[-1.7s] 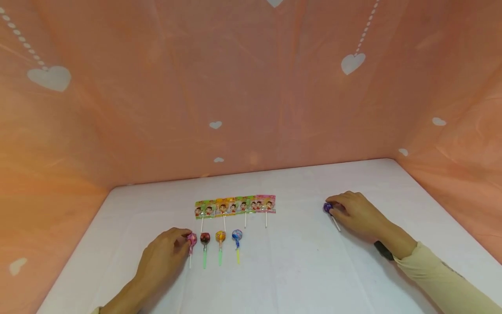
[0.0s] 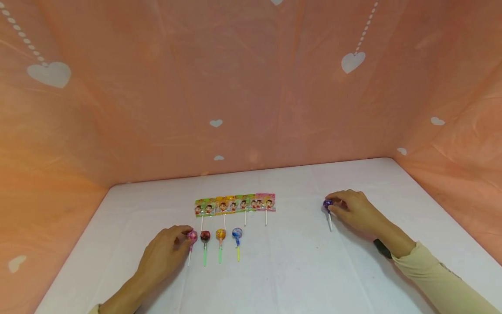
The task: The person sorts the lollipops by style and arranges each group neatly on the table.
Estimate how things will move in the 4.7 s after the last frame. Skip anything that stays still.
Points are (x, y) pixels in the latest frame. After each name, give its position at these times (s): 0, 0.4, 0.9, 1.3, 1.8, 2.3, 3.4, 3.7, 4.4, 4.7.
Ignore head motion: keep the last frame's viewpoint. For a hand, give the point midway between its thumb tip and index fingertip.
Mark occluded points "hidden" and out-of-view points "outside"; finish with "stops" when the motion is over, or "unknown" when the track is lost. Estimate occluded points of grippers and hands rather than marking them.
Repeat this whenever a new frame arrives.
purple lollipop with white stick: (328, 210) (326, 209) (324, 209) (318, 211) (312, 212) (305, 212) (283, 217) (276, 219) (268, 225) (263, 227)
right hand: (325, 205) (324, 203) (321, 203) (315, 204) (309, 205) (301, 205) (278, 212) (271, 213) (263, 220) (258, 222)

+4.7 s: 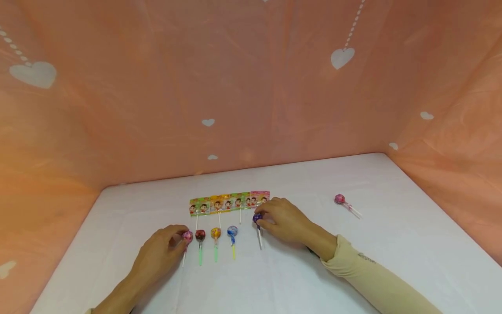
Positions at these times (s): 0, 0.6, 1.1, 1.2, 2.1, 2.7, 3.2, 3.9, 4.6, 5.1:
purple lollipop with white stick: (258, 225) (250, 226) (252, 233) stops
right hand: (253, 219) (246, 221) (246, 223) (245, 223) (244, 227) (256, 218) (302, 203) (332, 197) (334, 198) (336, 199)

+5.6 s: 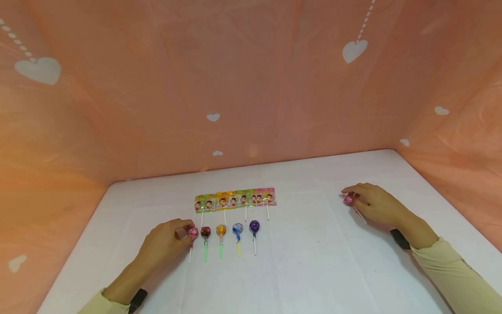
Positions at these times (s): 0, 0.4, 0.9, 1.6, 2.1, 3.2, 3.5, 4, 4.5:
pink lollipop with white stick: (351, 204) (349, 204) (347, 205) (347, 204) (348, 202) (337, 204) (333, 203) (322, 205) (313, 208)
right hand: (345, 197) (344, 199) (342, 200) (342, 199) (343, 197) (331, 198) (328, 197) (317, 199) (309, 203)

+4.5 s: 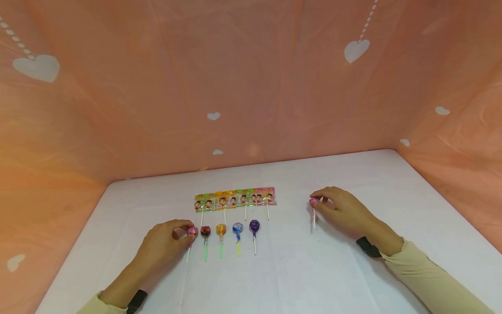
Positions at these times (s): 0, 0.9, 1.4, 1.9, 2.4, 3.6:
pink lollipop with white stick: (314, 208) (301, 212) (294, 215) (284, 218) (275, 224) (271, 228)
right hand: (309, 203) (298, 207) (290, 209) (279, 212) (270, 218) (267, 223)

